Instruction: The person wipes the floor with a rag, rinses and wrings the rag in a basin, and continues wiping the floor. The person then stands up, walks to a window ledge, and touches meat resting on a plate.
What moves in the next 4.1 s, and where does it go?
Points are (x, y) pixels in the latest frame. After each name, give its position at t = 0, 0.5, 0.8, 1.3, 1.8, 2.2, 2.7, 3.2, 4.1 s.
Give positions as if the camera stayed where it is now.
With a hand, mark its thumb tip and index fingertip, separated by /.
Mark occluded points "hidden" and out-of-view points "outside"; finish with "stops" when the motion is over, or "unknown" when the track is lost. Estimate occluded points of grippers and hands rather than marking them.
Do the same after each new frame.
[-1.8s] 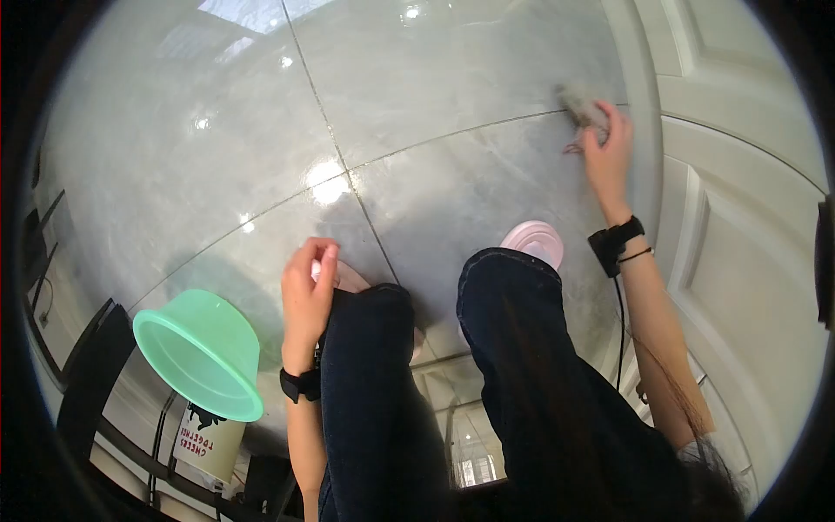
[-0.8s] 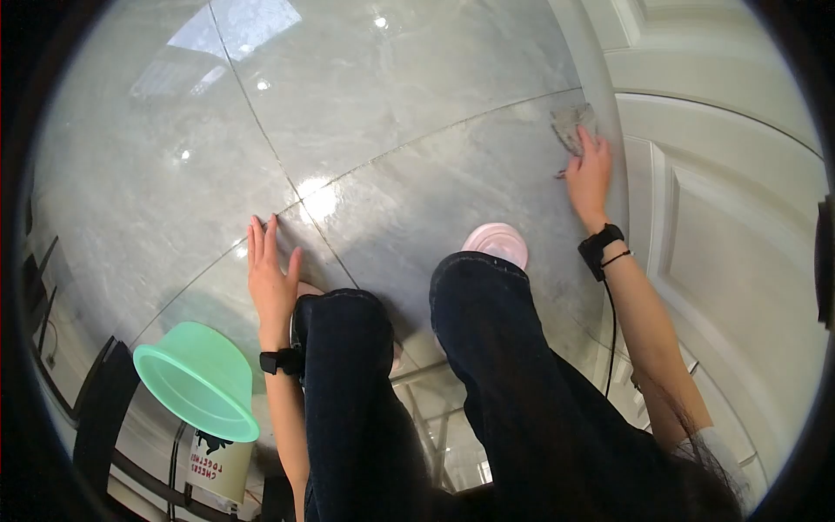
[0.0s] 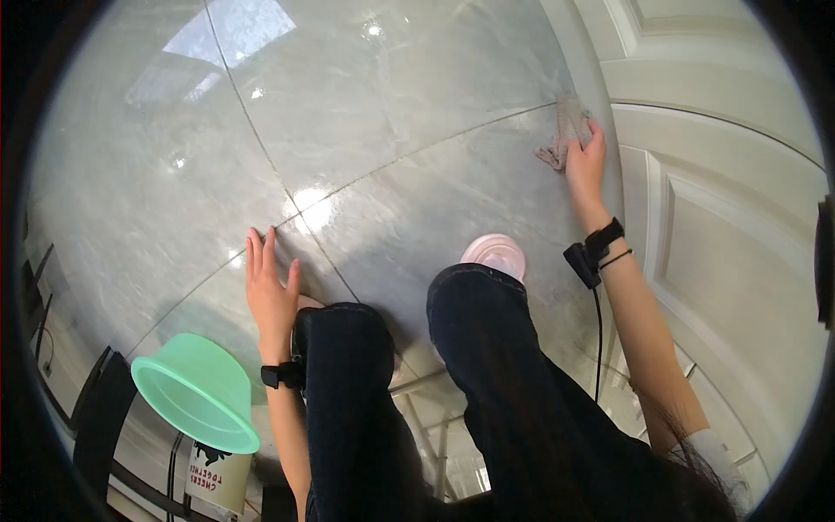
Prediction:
gray-beige cleaning rag: (564, 133) (366, 191) (394, 231) (420, 121) (371, 245) (550, 116) (565, 155) (363, 219) (339, 190)
right hand: (567, 140)/(584, 117) (383, 222)/(367, 209) (410, 225)/(399, 215) (413, 170)/(414, 141) (393, 243)/(385, 234) (566, 150)/(559, 117) (542, 191)/(558, 156) (395, 243)/(379, 224) (380, 216)/(351, 193)

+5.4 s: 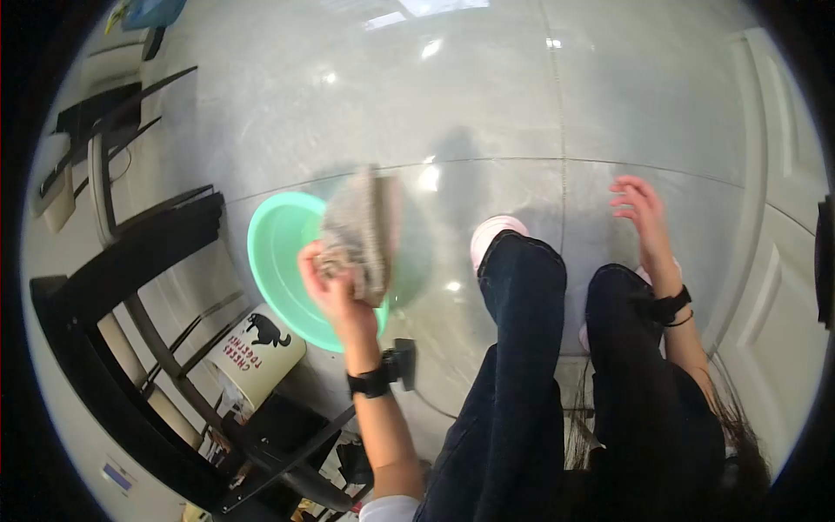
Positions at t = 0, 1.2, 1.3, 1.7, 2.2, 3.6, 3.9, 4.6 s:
gray-beige cleaning rag: (357, 238) hidden hidden (347, 268) (343, 276) (336, 270) (338, 271) (341, 253)
left hand: (342, 270)/(318, 242) (367, 244)/(359, 228) (363, 242)/(353, 230) (324, 260)/(331, 255) (316, 249)/(327, 266) (318, 251)/(328, 256) (319, 251)/(333, 256) (329, 242)/(336, 236)
right hand: (628, 188)/(617, 180) (611, 202)/(601, 198) stops

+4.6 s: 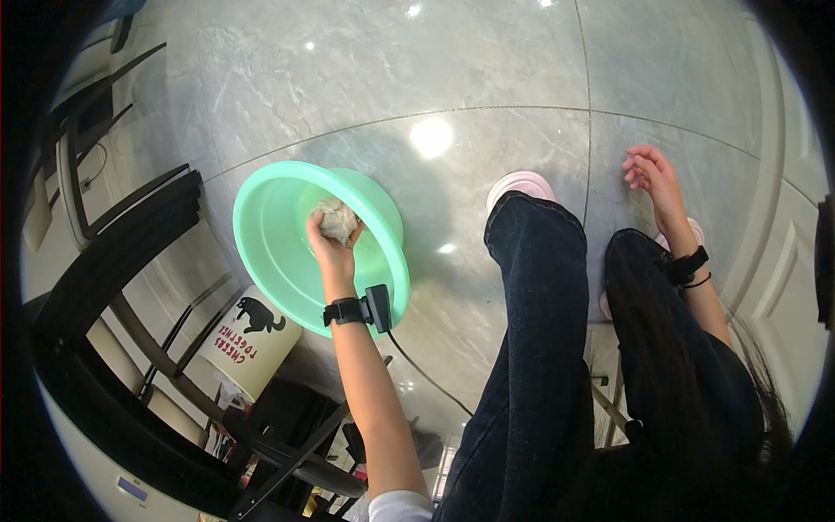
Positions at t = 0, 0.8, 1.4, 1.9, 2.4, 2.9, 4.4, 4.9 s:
gray-beige cleaning rag: (337, 221) (358, 231) (660, 172) (673, 175) (669, 127) (639, 112) (642, 91) (674, 136)
left hand: (322, 210)/(329, 201) (298, 214)/(335, 189) (667, 182)/(653, 145) (645, 174)/(647, 147) (603, 120)/(583, 78) (617, 163)/(622, 133) (607, 126)/(609, 92) (560, 113)/(552, 92)

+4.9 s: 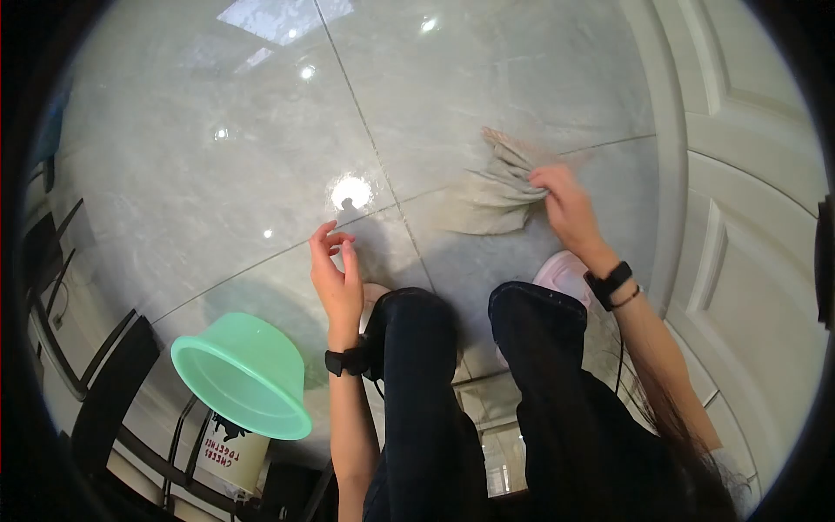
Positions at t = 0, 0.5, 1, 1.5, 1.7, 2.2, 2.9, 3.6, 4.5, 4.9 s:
gray-beige cleaning rag: (496, 191) (595, 126) (429, 253) (637, 204) (598, 205) (454, 246) (552, 159) (454, 212) (447, 246) (496, 237)
left hand: (345, 242)/(333, 223) (341, 251)/(333, 233) (339, 254)/(337, 241) (332, 281)/(336, 270) (334, 279)/(338, 270) (336, 279)/(340, 270) (331, 279)/(334, 270) (315, 291)/(318, 283) (310, 301)/(314, 293) (313, 300)/(317, 294)
right hand: (554, 193)/(537, 179) (614, 158)/(623, 136) (467, 261)/(463, 245) (632, 225)/(639, 205) (588, 233)/(592, 214) (494, 272)/(483, 253) (546, 174)/(553, 139) (487, 216)/(466, 199) (482, 259)/(478, 239) (515, 256)/(508, 230)

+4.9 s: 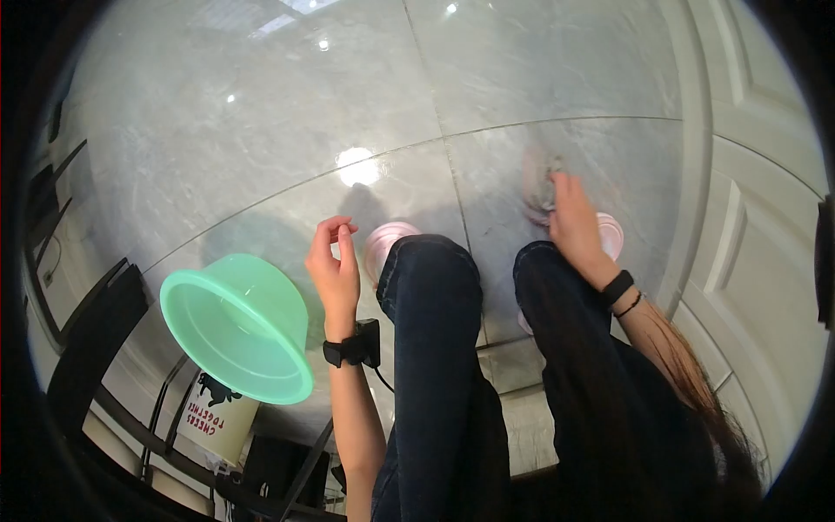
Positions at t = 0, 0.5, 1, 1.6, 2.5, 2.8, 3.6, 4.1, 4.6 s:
gray-beige cleaning rag: (540, 185) (505, 186) (476, 166) (402, 187) (357, 187) (289, 204) (305, 195) (331, 193) (328, 193)
left hand: (342, 227)/(346, 222) (347, 225)/(351, 220) (346, 228)/(350, 223) (414, 222)/(376, 170) (359, 217)/(377, 183) (308, 227)/(295, 196) (314, 230)/(316, 194) (338, 223)/(339, 193) (335, 224)/(333, 188)
right hand: (556, 208)/(553, 179) (532, 202)/(518, 174) (501, 187)/(488, 164) (447, 223)/(416, 182) (474, 180)/(461, 160) (486, 172)/(476, 158) (487, 173)/(472, 165) stops

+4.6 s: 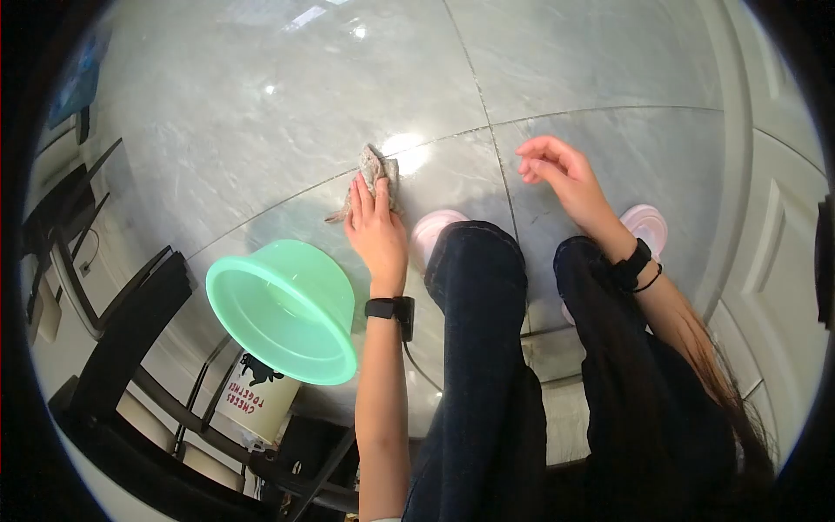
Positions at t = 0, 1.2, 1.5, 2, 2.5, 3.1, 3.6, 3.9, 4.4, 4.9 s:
gray-beige cleaning rag: (374, 181) (320, 158) (468, 107) (335, 119) (535, 98) (444, 107) (554, 204) (505, 130) (576, 197) (550, 184)
left hand: (382, 211)/(379, 177) (342, 175)/(309, 155) (468, 145)/(484, 101) (352, 139)/(319, 116) (517, 140)/(548, 100) (449, 142)/(435, 85) (529, 225)/(557, 201) (497, 172)/(512, 137) (556, 214)/(578, 194) (491, 172)/(492, 159)
right hand: (532, 162)/(519, 155) (566, 141)/(556, 138) (576, 126)/(565, 122) (590, 125)/(580, 120) (597, 117)/(586, 113) (599, 143)/(590, 137) (603, 163)/(594, 157) (612, 159)/(604, 153) (588, 197)/(582, 172) (571, 193)/(566, 164)

